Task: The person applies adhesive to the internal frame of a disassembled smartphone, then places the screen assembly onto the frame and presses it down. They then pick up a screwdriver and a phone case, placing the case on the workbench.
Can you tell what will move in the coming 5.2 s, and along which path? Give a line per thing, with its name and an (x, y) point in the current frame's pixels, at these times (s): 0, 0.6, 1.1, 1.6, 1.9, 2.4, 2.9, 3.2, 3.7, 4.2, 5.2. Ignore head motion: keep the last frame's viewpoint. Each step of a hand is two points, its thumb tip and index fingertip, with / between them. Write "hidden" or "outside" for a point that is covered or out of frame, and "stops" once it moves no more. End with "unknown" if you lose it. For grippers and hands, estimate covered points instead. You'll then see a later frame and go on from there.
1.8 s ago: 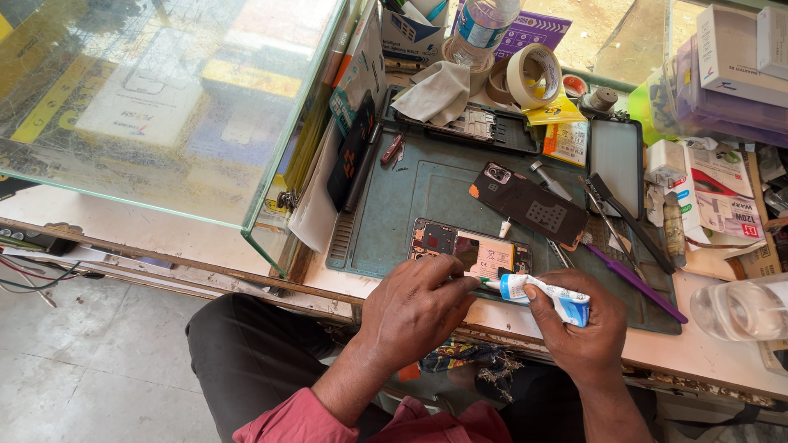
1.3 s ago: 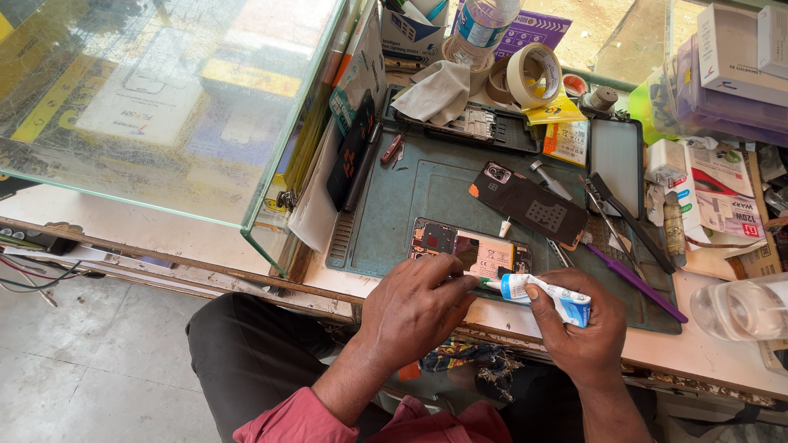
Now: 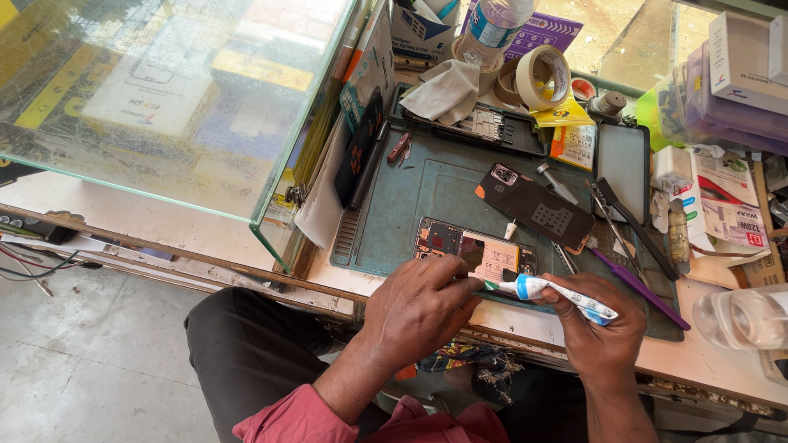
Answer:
white and blue glue tube: (560, 297) (550, 295) (545, 295) (541, 300) (540, 304) (542, 309) (575, 325) (575, 339) (569, 379) (621, 383) (567, 351)
left hand: (475, 303)/(474, 286) (475, 304)/(473, 287) (475, 302)/(472, 286) (476, 302)/(474, 286) (476, 303)/(473, 285) (474, 302)/(473, 284) (505, 330)/(503, 293) (505, 325)/(500, 317) (504, 324)/(486, 327) (443, 282)/(433, 298) (505, 325)/(498, 339)
right hand: (543, 294)/(550, 275) (535, 290)/(542, 275) (530, 291)/(537, 276) (525, 294)/(535, 277) (525, 300)/(533, 280) (528, 302)/(537, 288) (567, 329)/(568, 305) (564, 339)/(565, 322) (552, 363)/(567, 353) (599, 371)/(612, 359) (569, 353)/(559, 337)

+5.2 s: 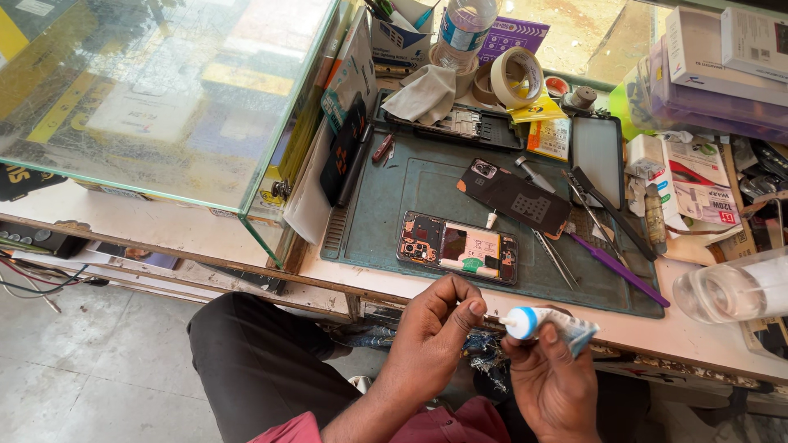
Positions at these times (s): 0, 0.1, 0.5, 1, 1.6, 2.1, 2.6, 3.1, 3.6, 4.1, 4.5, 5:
white and blue glue tube: (549, 327) (549, 325) (548, 330) (526, 346) (520, 303) (492, 300) (494, 298) (488, 298) (489, 301) stops
left hand: (482, 300)/(479, 315) (488, 303)/(484, 315) (490, 307)/(479, 327) (491, 310)/(481, 324) (516, 333)/(503, 339) (504, 327)/(487, 327) (500, 320)/(489, 330) (500, 336)/(495, 329) (502, 343)/(500, 331) (493, 350)/(494, 335) (492, 353)/(487, 337) (490, 354)/(485, 337)
right hand: (551, 329)/(542, 315) (556, 326)/(539, 311) (552, 332)/(537, 317) (534, 350)/(519, 329) (538, 324)/(520, 295) (502, 343)/(516, 332) (506, 345)/(515, 329) (511, 343)/(522, 327) (512, 343)/(521, 328) (507, 346)/(516, 333) (508, 346)/(513, 335) (501, 347)/(506, 337)

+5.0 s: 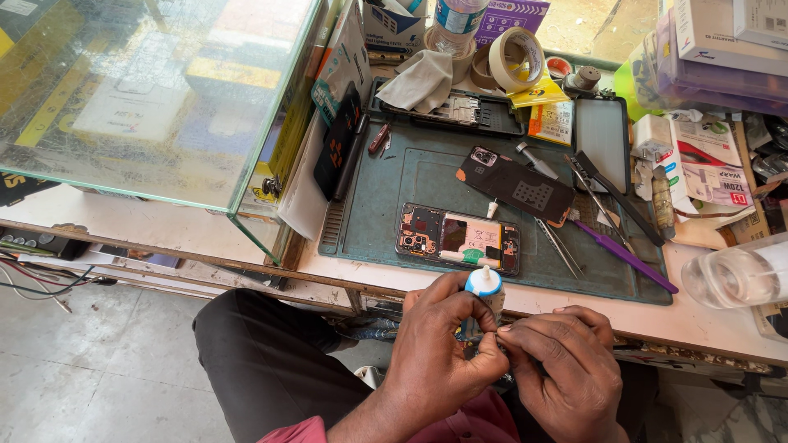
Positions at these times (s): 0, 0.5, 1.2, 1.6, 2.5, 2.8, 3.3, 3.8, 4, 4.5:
white and blue glue tube: (488, 297) (491, 296) (487, 295) (488, 295) (483, 293) (485, 294) (509, 303) (505, 301) (502, 298) (498, 295)
left hand: (491, 347)/(486, 329) (496, 347)/(487, 333) (496, 344)/(486, 333) (500, 347)/(484, 336) (493, 339)/(487, 327) (500, 341)/(493, 325) (499, 337)/(498, 328) (499, 324)/(503, 326) (504, 333)/(503, 329) (506, 347)/(504, 327)
right hand: (502, 339)/(508, 329) (502, 342)/(513, 331) (500, 340)/(508, 333) (500, 339)/(510, 330) (510, 337)/(512, 331) (506, 337)/(515, 324) (498, 344)/(517, 338) (519, 340)/(531, 335) stops

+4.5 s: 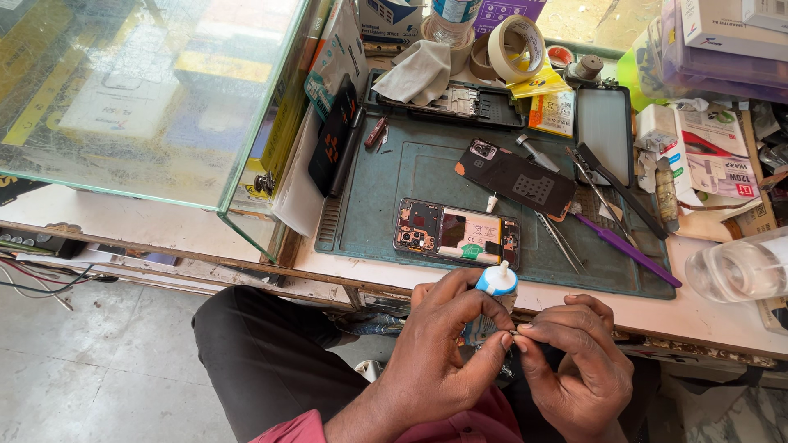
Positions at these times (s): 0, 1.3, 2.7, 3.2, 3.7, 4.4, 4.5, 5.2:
left hand: (504, 347)/(502, 326) (491, 339)/(486, 319) (491, 350)/(487, 332) (490, 347)/(488, 332) (489, 345)/(486, 327) (491, 330)/(496, 320) (488, 334)/(496, 323) (487, 330)/(488, 325)
right hand: (515, 335)/(531, 327) (514, 339)/(512, 340) (496, 346)/(499, 342) (506, 342)/(501, 341) (511, 339)/(502, 338) (519, 336)/(510, 335) (520, 336)/(511, 335) (524, 335)/(518, 332)

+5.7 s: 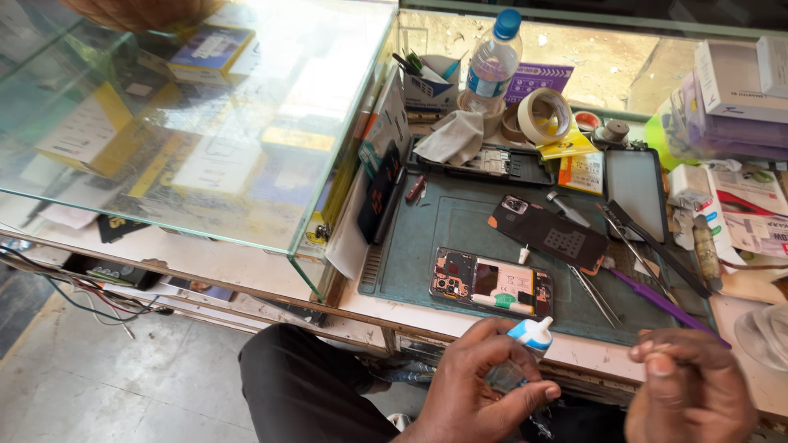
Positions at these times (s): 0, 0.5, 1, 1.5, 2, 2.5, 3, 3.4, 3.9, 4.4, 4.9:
white and blue glue tube: (522, 347) (529, 343) (517, 341) (517, 341) (517, 340) (515, 338) (520, 338) (520, 335) (520, 337) (538, 347) (518, 334)
left hand: (549, 396)/(529, 381) (545, 388)/(548, 375) (543, 381)/(540, 368) (539, 377)/(539, 366) (537, 377)/(542, 369) (531, 382)/(530, 369) (528, 392)/(522, 374) (528, 388)/(520, 368) (530, 388)/(528, 368) (534, 388)/(534, 375) (519, 366)/(525, 366)
right hand: (651, 354)/(652, 352) (574, 376)/(585, 365) (552, 384)/(563, 372) (547, 386)/(559, 371) (549, 382)/(553, 374) (545, 389)/(549, 376) (536, 397)/(541, 387) (540, 394)/(539, 388) (549, 388)/(542, 390) (530, 390)/(541, 387) (536, 385)/(549, 373)

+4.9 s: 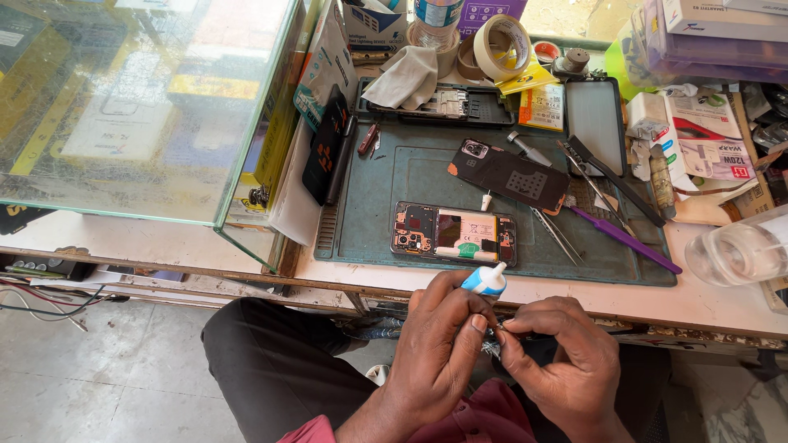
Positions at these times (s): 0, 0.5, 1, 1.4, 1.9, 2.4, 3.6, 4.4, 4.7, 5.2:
white and blue glue tube: (480, 287) (480, 284) (483, 285) (481, 285) (539, 327) (540, 336) (546, 340) (542, 336) (540, 340) (540, 345)
left hand: (482, 320)/(488, 319) (488, 320)/(489, 314) (501, 329)/(500, 316) (497, 317)/(489, 318) (490, 330)/(491, 323) (479, 314)/(485, 308) (474, 323)/(478, 319) (465, 315)/(472, 306) (468, 321)/(475, 319) (470, 326)/(475, 327)
right hand: (501, 335)/(513, 321) (504, 331)/(512, 329) (510, 328)/(511, 325) (509, 321)/(512, 294) (538, 325)/(538, 304) (535, 332)/(541, 314) (535, 337)/(551, 322) (530, 333)/(549, 317) (529, 337)/(545, 318) (532, 343)/(547, 321)

